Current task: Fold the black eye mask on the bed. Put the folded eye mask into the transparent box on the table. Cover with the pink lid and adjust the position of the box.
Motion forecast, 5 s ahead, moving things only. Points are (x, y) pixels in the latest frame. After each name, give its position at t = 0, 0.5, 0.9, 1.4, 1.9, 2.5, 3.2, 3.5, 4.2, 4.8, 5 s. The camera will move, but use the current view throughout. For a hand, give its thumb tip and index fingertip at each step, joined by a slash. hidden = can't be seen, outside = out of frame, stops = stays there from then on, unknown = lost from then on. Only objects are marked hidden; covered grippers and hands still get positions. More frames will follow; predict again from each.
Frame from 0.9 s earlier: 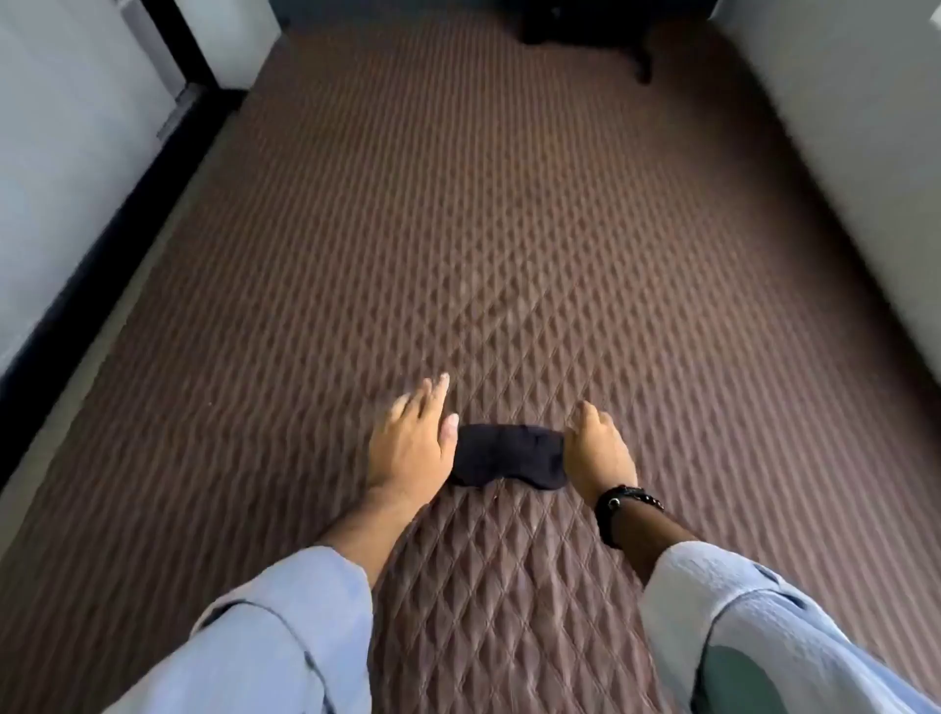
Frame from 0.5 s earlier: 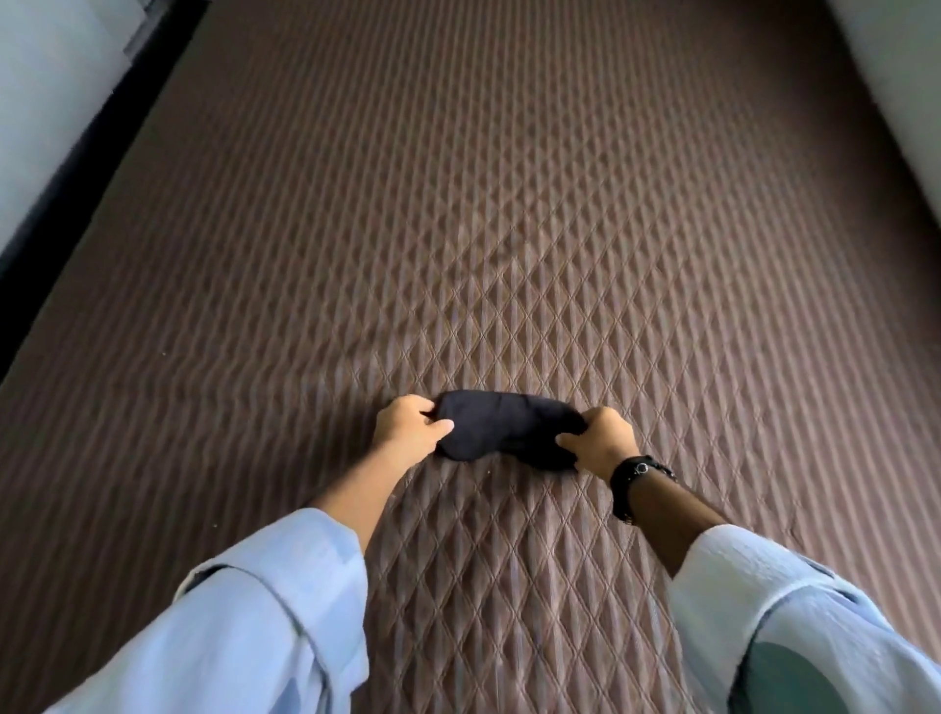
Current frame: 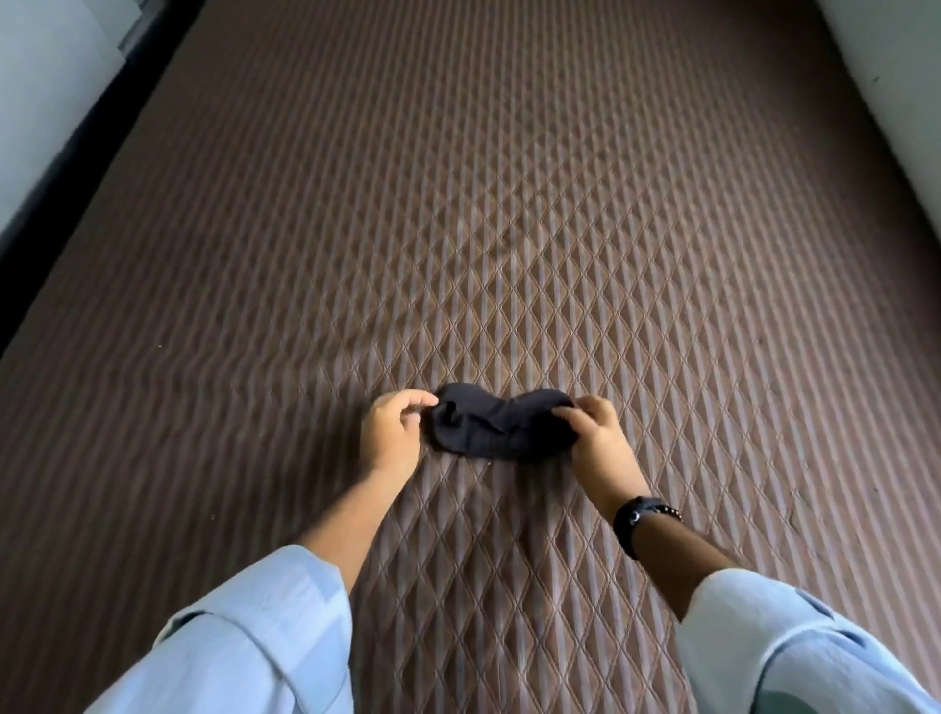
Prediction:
black eye mask: (503, 425) (519, 427) (550, 429) outside hidden hidden hidden hidden hidden hidden hidden
left hand: (404, 420)/(428, 406) (459, 400)/(452, 398) (524, 446)/(535, 427) outside unknown
right hand: (568, 436)/(554, 413) (564, 428)/(571, 423) (568, 409)/(559, 427) outside unknown

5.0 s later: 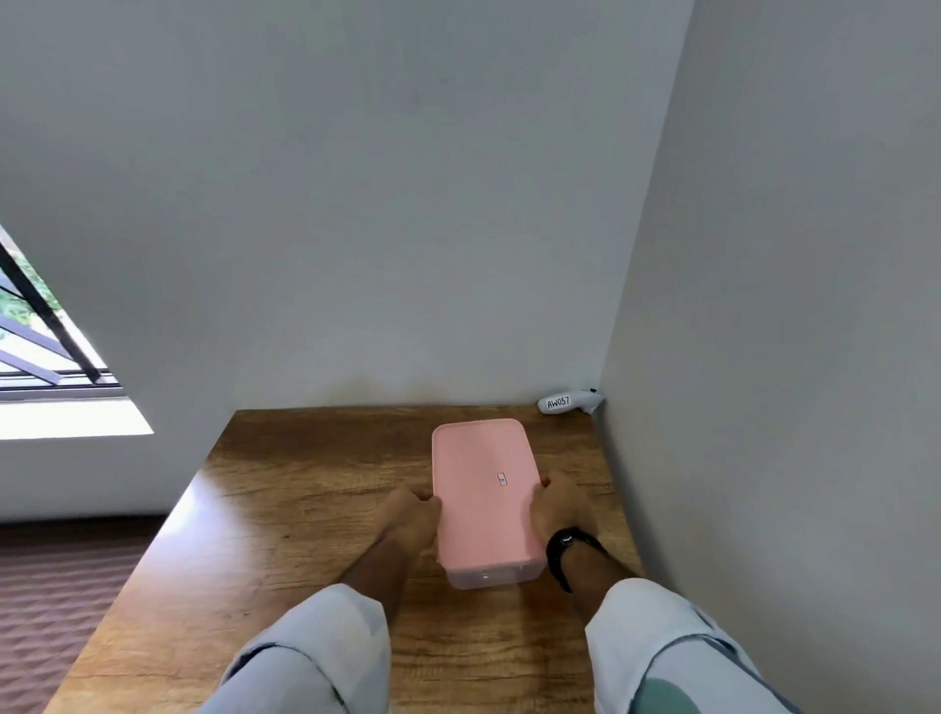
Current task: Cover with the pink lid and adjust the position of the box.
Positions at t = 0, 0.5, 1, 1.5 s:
left hand: (432, 498)/(443, 500) (434, 492)/(433, 461) (437, 473)/(433, 465) (433, 465)/(434, 440)
right hand: (547, 484)/(537, 484) (536, 471)/(528, 483) (533, 455)/(530, 463) (531, 435)/(526, 448)

